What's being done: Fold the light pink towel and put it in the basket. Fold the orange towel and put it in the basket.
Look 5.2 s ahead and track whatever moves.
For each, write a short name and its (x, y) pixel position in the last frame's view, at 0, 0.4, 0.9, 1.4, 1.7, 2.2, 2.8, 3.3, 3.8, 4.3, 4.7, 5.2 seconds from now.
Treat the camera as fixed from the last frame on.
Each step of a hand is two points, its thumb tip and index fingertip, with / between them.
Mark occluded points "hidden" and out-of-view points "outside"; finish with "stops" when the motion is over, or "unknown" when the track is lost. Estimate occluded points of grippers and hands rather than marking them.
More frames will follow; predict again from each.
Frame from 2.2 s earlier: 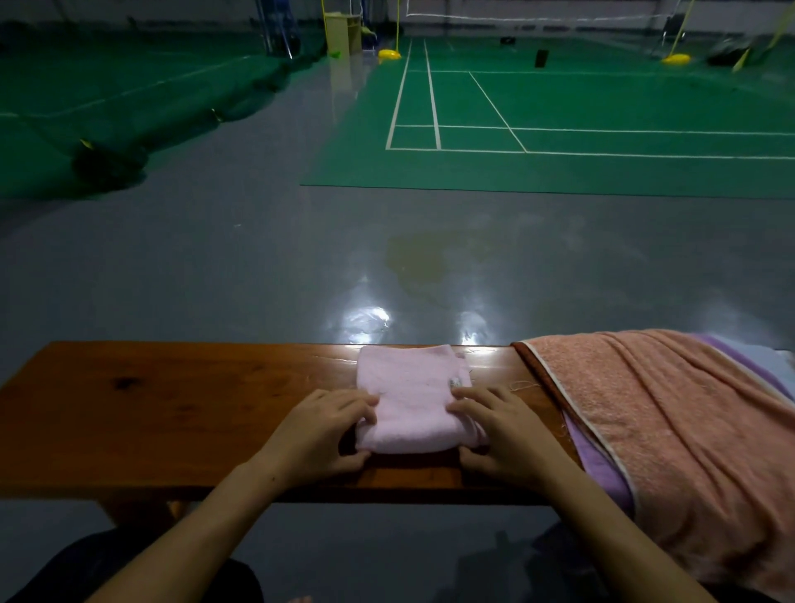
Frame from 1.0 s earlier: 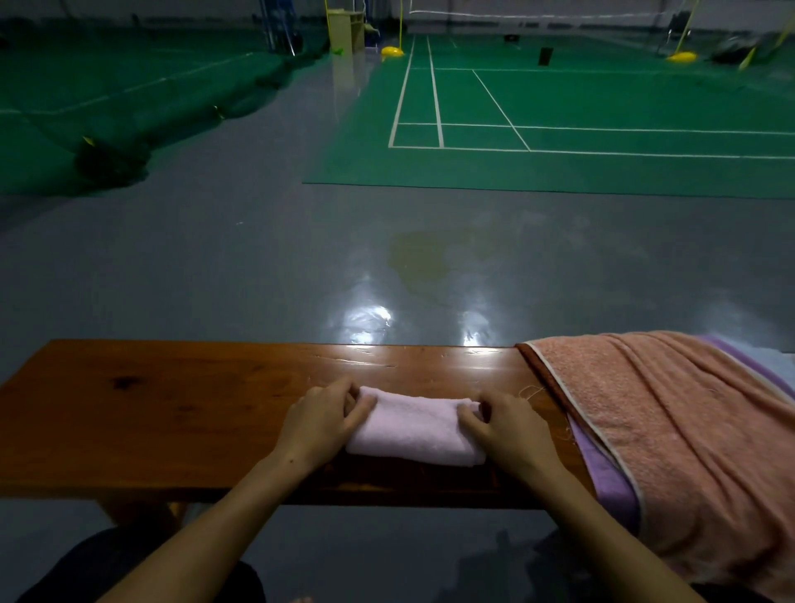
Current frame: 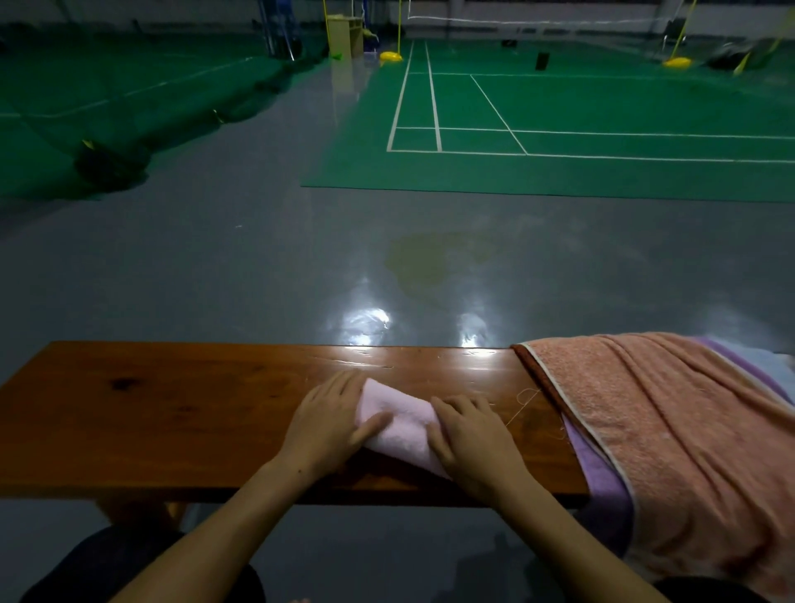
light pink towel: (402, 426) (398, 443) (394, 437) (374, 405) (343, 387) (60, 441) outside outside outside outside outside hidden
left hand: (391, 410)/(367, 369) (385, 388)/(352, 367) (395, 390)/(389, 373) (360, 359)/(348, 355) (309, 348)/(299, 347) outside outside outside outside outside outside (362, 375)/(364, 387)
right hand: (428, 421)/(430, 397) (408, 423)/(437, 436) (399, 414)/(416, 408) (370, 436)/(397, 362) (355, 419)/(380, 352) (85, 474)/(52, 421) outside outside outside outside (31, 547)/(32, 547) (430, 410)/(430, 411)

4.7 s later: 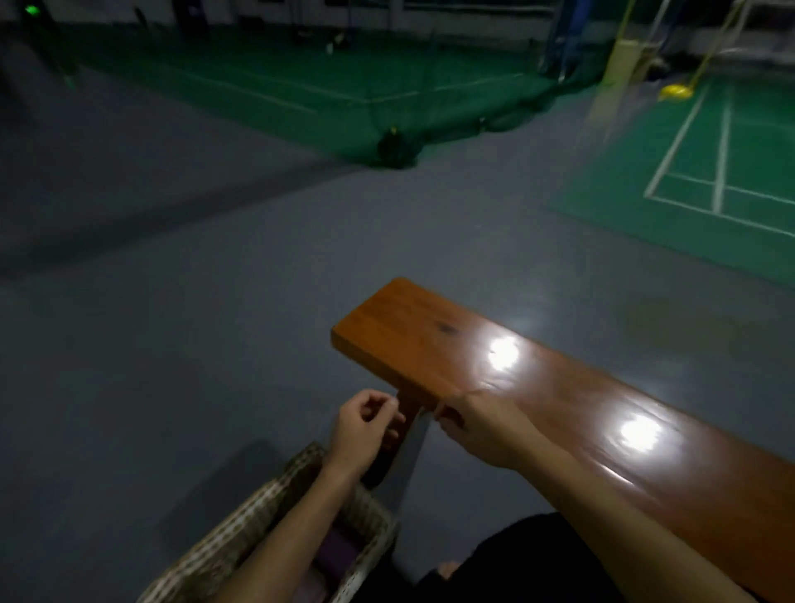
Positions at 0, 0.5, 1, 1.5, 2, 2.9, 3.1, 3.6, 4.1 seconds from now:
orange towel with leaf border: outside outside outside outside outside (740, 509) (736, 509) (748, 515) (763, 520)
left hand: (393, 401)/(393, 411) (753, 439)/(749, 450) outside outside outside (633, 422)/(635, 401) (634, 421)/(641, 401) (641, 413)/(646, 401) (641, 424)/(641, 402)
right hand: (443, 416)/(436, 415) outside outside outside outside (751, 510)/(754, 477) outside outside outside

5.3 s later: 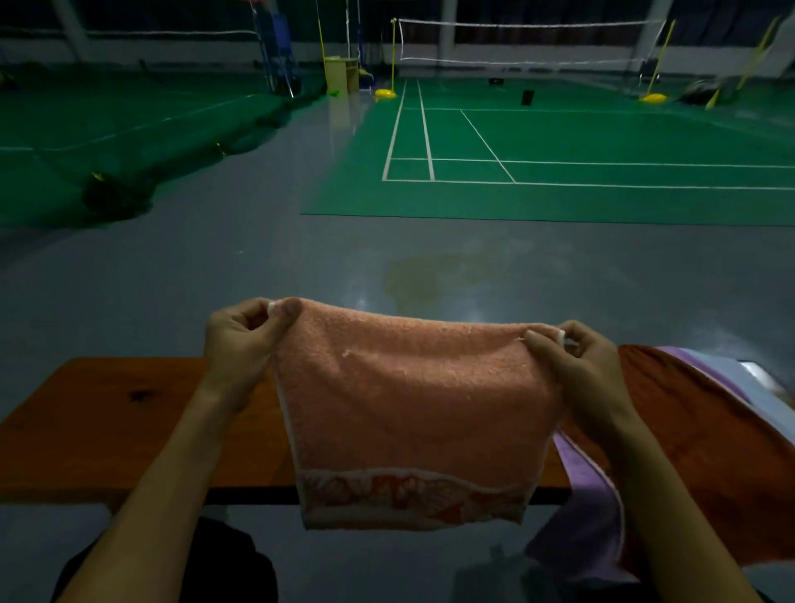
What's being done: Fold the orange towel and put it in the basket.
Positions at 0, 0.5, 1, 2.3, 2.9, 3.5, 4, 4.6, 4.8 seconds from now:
orange towel with leaf border: (416, 416) (399, 473) (408, 428) (392, 431) (390, 432) (395, 430) (389, 433) (381, 428) (385, 433)
left hand: (296, 303)/(296, 319) (269, 335)/(280, 347) (307, 328)/(294, 364) (324, 432)/(299, 396) (338, 397)/(323, 371) (384, 410)/(364, 373) (413, 414)/(404, 383) (469, 400)/(481, 381) (470, 407)/(478, 401)
right hand: (529, 334)/(541, 349) (539, 365)/(533, 364) (492, 357)/(499, 367) (424, 459)/(438, 414) (403, 439)/(423, 391) (445, 411)/(464, 391) (468, 421)/(493, 454) (464, 434)/(468, 412) (465, 435)/(465, 413)

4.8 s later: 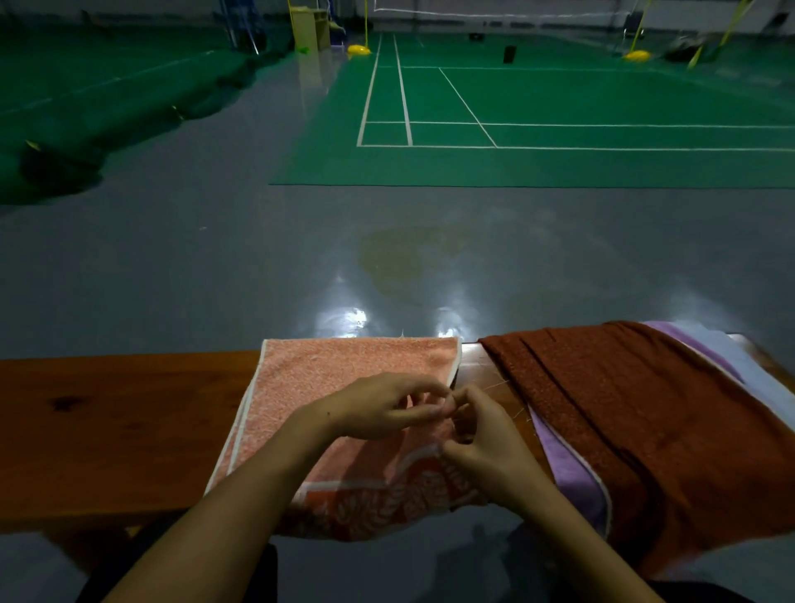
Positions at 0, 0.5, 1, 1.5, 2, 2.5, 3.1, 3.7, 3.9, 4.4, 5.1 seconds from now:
orange towel with leaf border: (348, 441) (348, 444) (326, 440) (320, 434) (332, 433) (354, 428) (354, 373) (398, 441) (398, 456) (387, 438) (381, 434)
left hand: (444, 407)/(454, 397) (408, 393)/(405, 395) (343, 369)/(345, 373) (319, 360)/(313, 362) (323, 379)/(321, 378) (315, 363)/(313, 352) (287, 271)/(298, 242) (286, 303)/(307, 293) (332, 350)/(337, 335) (341, 329)/(347, 325) (328, 353)/(313, 325)
right hand: (439, 438)/(439, 414) (429, 461)/(432, 428) (407, 435)/(406, 429) (378, 399)/(383, 391) (405, 384)/(402, 369) (422, 353)/(417, 340) (427, 299)/(433, 296) (467, 332)/(448, 325) (445, 336)/(439, 332) (432, 316)/(435, 322) (420, 358)/(430, 334)

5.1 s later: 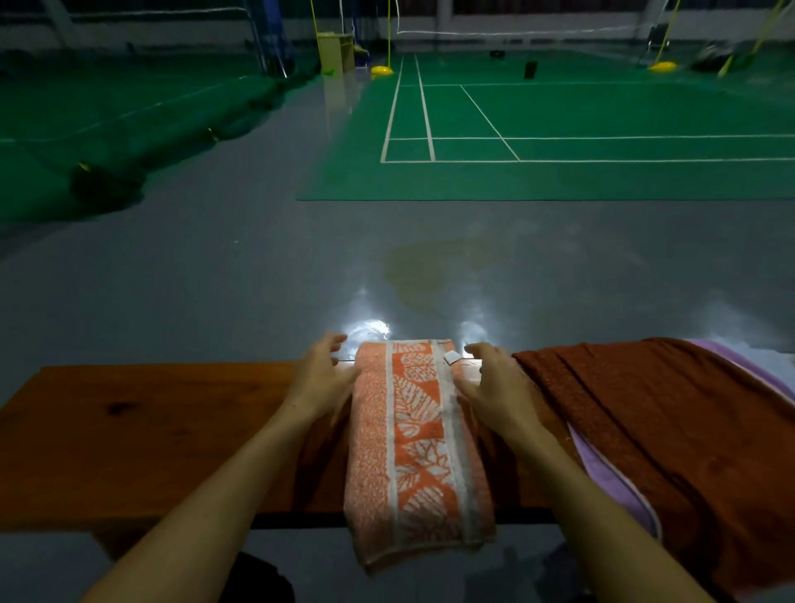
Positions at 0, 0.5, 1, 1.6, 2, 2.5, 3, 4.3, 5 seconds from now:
orange towel with leaf border: (417, 448) (409, 435) (412, 430) (413, 431) (412, 419) (409, 414) (408, 438) (407, 435) (399, 432)
left hand: (365, 365)/(350, 338) (406, 448)/(399, 401) (398, 446)/(381, 390) (381, 493)/(378, 441) (377, 468)/(375, 442) (370, 443)/(367, 439) (366, 451)/(357, 455) (369, 384)/(352, 393) (396, 423)/(400, 384)
right hand: (456, 371)/(466, 348) (410, 451)/(417, 399) (428, 444)/(448, 388) (448, 489)/(447, 440) (442, 468)/(444, 438) (448, 454)/(452, 442) (447, 461)/(443, 441) (446, 380)/(450, 404) (400, 427)/(402, 383)

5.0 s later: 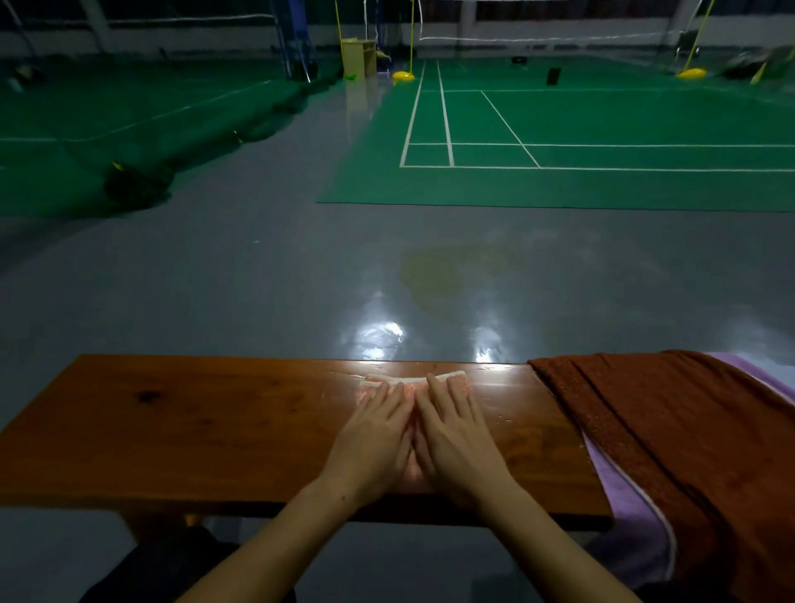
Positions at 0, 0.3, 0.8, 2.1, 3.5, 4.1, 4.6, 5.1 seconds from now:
orange towel with leaf border: (414, 431) (417, 430) (419, 429) (427, 415) (420, 449) (417, 448) (409, 455) (406, 427)
left hand: (412, 423)/(416, 385) (416, 422)/(407, 379) (398, 413)/(394, 388) (380, 434)/(381, 420) (411, 441)/(413, 408) (408, 427)/(383, 385) (418, 412)/(391, 409) (402, 389)/(388, 372)
right hand: (415, 426)/(418, 384) (422, 429)/(426, 384) (439, 428)/(451, 403) (473, 442)/(477, 433) (424, 449)/(424, 407) (439, 440)/(438, 422) (421, 442)/(437, 442) (415, 422)/(445, 382)

